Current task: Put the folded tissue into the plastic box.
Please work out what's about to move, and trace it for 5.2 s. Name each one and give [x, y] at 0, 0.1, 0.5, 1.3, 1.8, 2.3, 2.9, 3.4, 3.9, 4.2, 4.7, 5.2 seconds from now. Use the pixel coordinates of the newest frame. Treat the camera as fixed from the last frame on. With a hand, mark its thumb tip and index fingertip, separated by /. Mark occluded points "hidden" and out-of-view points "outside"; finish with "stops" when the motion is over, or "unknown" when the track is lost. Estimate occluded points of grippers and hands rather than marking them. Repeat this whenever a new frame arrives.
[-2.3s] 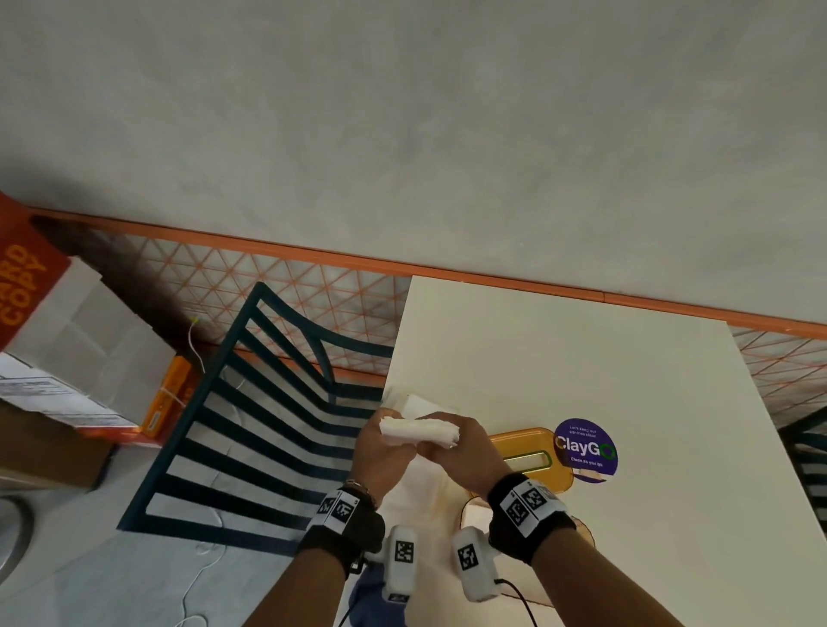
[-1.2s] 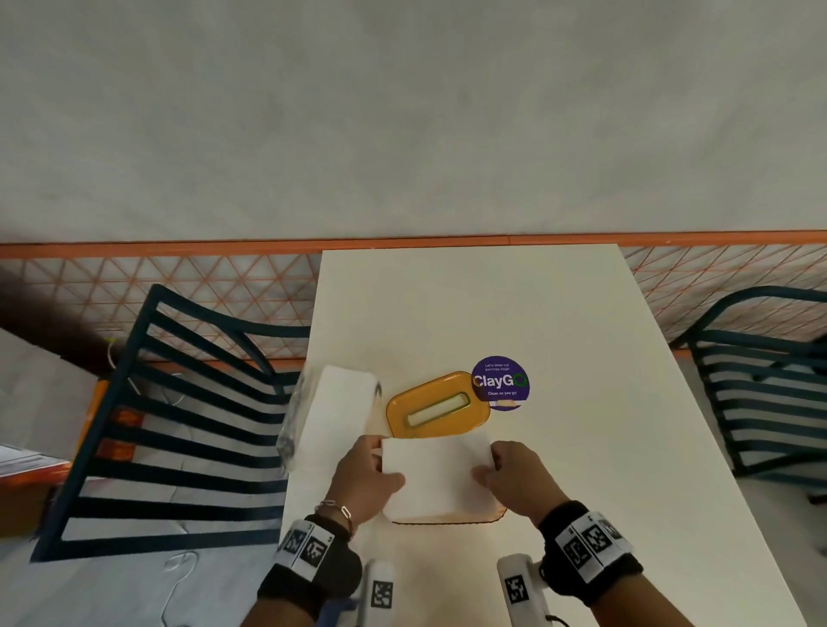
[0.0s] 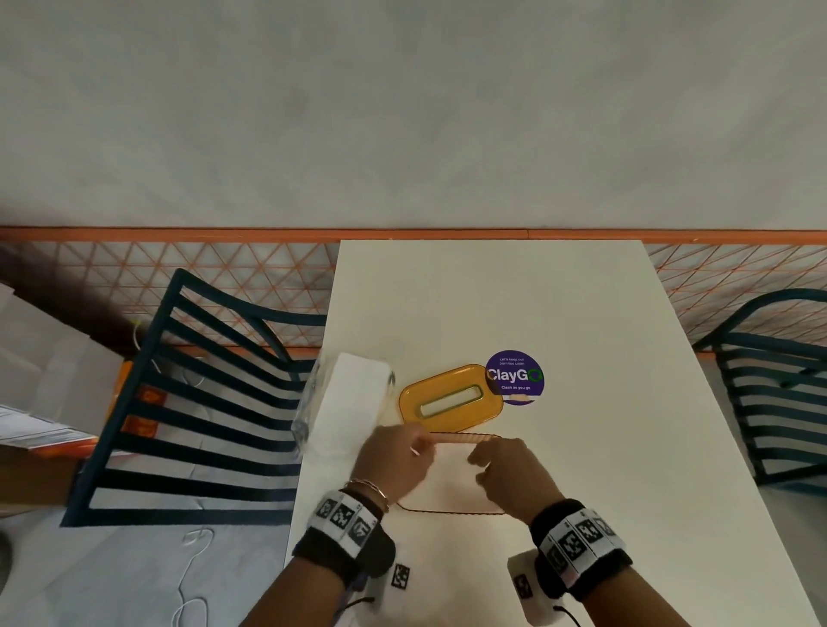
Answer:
folded white tissue stack: [350, 401] [350, 401] [350, 401] [352, 400] [347, 393] [381, 461] [453, 467] [457, 481] [458, 483] [460, 483] [458, 482] [451, 481]
left hand: [431, 445]/[434, 437] [383, 408]/[382, 402] [352, 423]/[322, 405] [365, 408]/[332, 401] [359, 402]/[351, 392] [398, 468]/[402, 438] [419, 480]/[422, 457] [419, 481]/[411, 467] [416, 476]/[406, 446] [420, 471]/[409, 432] [424, 495]/[433, 460] [366, 424]/[326, 397]
right hand: [481, 470]/[471, 453] [492, 455]/[486, 442] [509, 460]/[507, 448] [509, 461]/[506, 449] [496, 446]/[509, 426] [404, 435]/[413, 392] [489, 469]/[488, 463] [490, 488]/[498, 465] [500, 471]/[501, 460] [489, 473]/[503, 455] [487, 488]/[481, 463] [514, 455]/[514, 459]

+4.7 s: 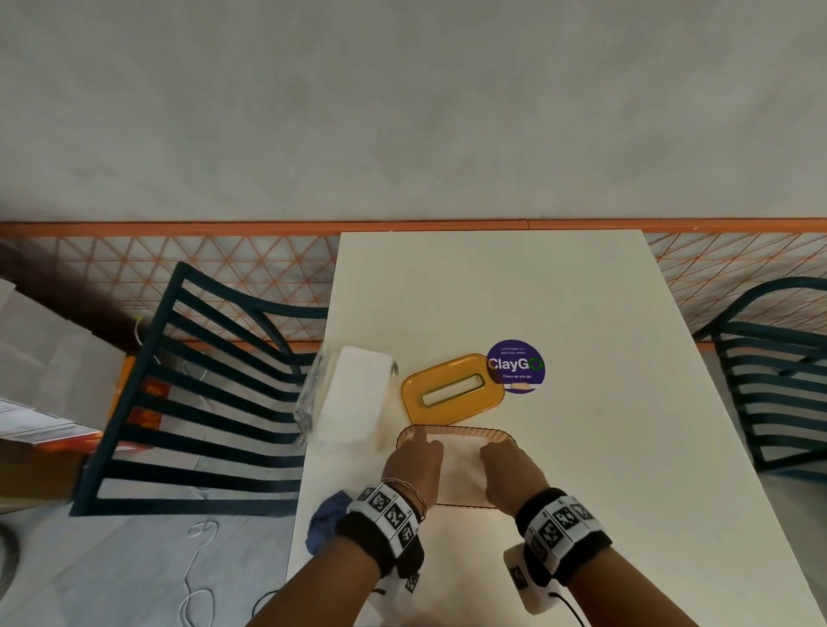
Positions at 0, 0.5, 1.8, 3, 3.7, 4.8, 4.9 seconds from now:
folded white tissue stack: [354, 393] [354, 393] [424, 440] [463, 454] [458, 454] stops
left hand: [428, 481]/[436, 447] [370, 413]/[329, 386] [410, 443]/[411, 418] [446, 458]/[414, 413] [428, 467]/[439, 442] [371, 416]/[325, 395] [372, 415]/[326, 398]
right hand: [490, 473]/[483, 450] [516, 441]/[516, 445] [440, 418]/[431, 415] [485, 453]/[499, 430] [484, 467]/[473, 443] [518, 435]/[519, 433] [518, 435]/[519, 432]

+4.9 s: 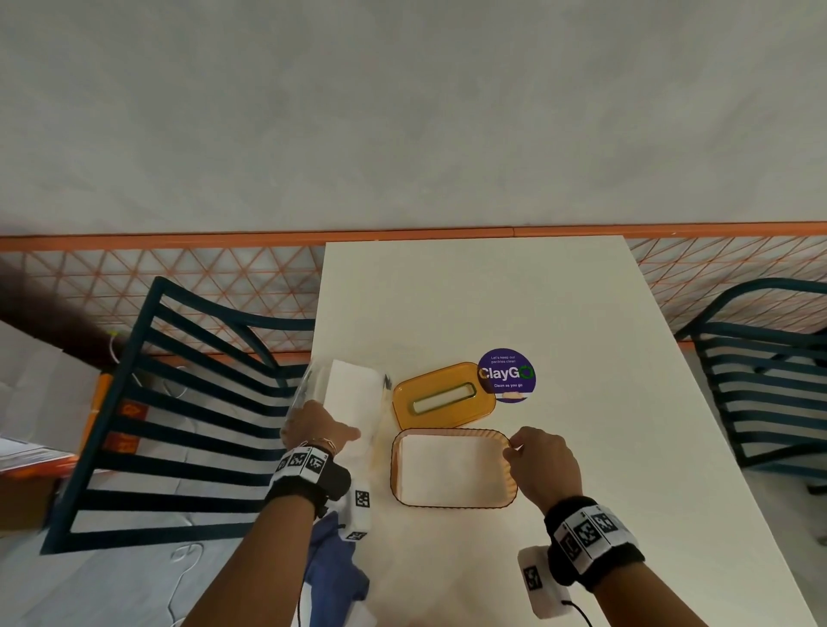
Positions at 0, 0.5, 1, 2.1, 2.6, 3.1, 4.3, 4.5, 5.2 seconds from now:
folded white tissue stack: [351, 403] [346, 407] [430, 467] [453, 469] [456, 470] [451, 470] hidden hidden hidden
folded white tissue stack: hidden hidden [348, 410] [348, 410] [348, 410] [348, 410] [418, 462] [431, 463] [456, 463]
left hand: [363, 432]/[316, 415] [358, 420]/[344, 408] [410, 469]/[405, 430] [414, 454]/[403, 421] [435, 459]/[440, 449] [356, 435]/[318, 411] [399, 468]/[400, 441] [412, 454]/[402, 430] [422, 472]/[433, 447]
right hand: [512, 447]/[513, 444] [493, 436]/[510, 414] [452, 439]/[444, 436] [488, 457]/[501, 435] [487, 473]/[477, 451] [515, 452]/[513, 443] [455, 405]/[430, 417] [458, 448]/[448, 438] [464, 455]/[466, 436]

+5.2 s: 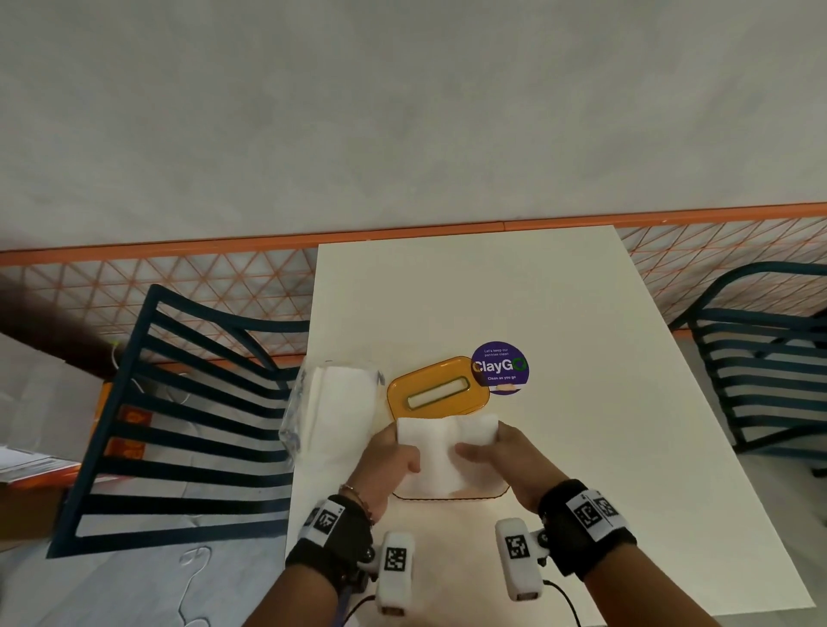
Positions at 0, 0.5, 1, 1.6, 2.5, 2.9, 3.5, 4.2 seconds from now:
folded white tissue stack: [344, 412] [344, 412] [344, 412] [344, 412] [344, 412] [344, 412] [334, 414] [373, 448]
left hand: [415, 465]/[425, 440] [412, 459]/[422, 442] [419, 449]/[414, 421] [410, 455]/[392, 410] [349, 421]/[331, 399] [347, 438]/[309, 412] [350, 422]/[321, 412] [385, 430]/[380, 413]
right hand: [456, 446]/[458, 428] [462, 457]/[457, 434] [474, 452]/[473, 431] [475, 456]/[489, 436] [497, 451]/[495, 428] [502, 448]/[501, 432] [504, 448]/[504, 433] [440, 414]/[455, 388]

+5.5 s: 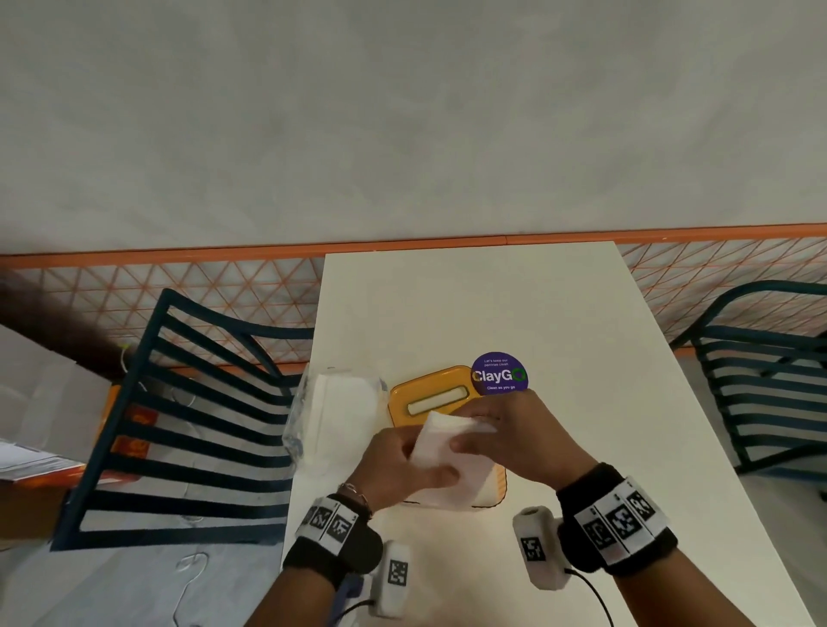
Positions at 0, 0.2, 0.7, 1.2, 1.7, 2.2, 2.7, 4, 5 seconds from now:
folded white tissue stack: [448, 460] [441, 439] [452, 441] [454, 428] [454, 414] [447, 445] [448, 456] [445, 468] [445, 468]
left hand: [461, 473]/[448, 439] [461, 439]/[447, 410] [457, 459]/[443, 427] [453, 449]/[441, 423] [449, 446]/[438, 425] [421, 446]/[420, 430] [414, 458]/[393, 417] [356, 434]/[319, 416] [349, 418]/[337, 413]
right hand: [452, 445]/[449, 421] [449, 446]/[451, 410] [454, 457]/[442, 420] [447, 453]/[442, 411] [460, 415]/[457, 398] [483, 459]/[488, 452] [484, 484]/[494, 465] [501, 456]/[498, 449] [497, 443]/[499, 435]

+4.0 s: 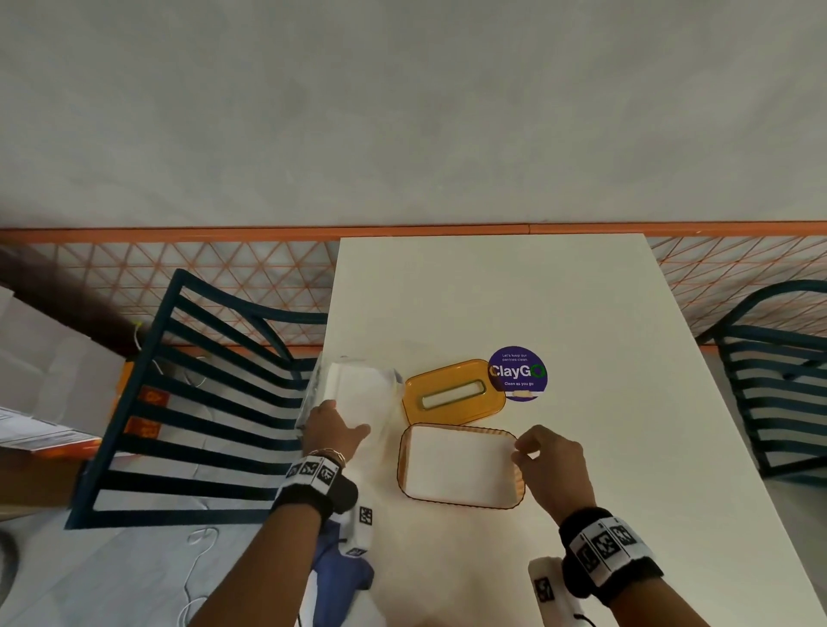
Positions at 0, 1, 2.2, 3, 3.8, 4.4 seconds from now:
folded white tissue stack: [359, 402] [364, 403] [475, 455] [467, 468] stops
left hand: [369, 426]/[332, 406] [363, 411]/[351, 404] [469, 474]/[461, 436] [422, 456]/[410, 421] [445, 479]/[439, 440] [454, 504]/[458, 442]
right hand: [519, 456]/[517, 450] [517, 443]/[518, 435] [471, 467]/[467, 435] [498, 466]/[507, 459] [502, 487]/[490, 445] [487, 510]/[479, 439]

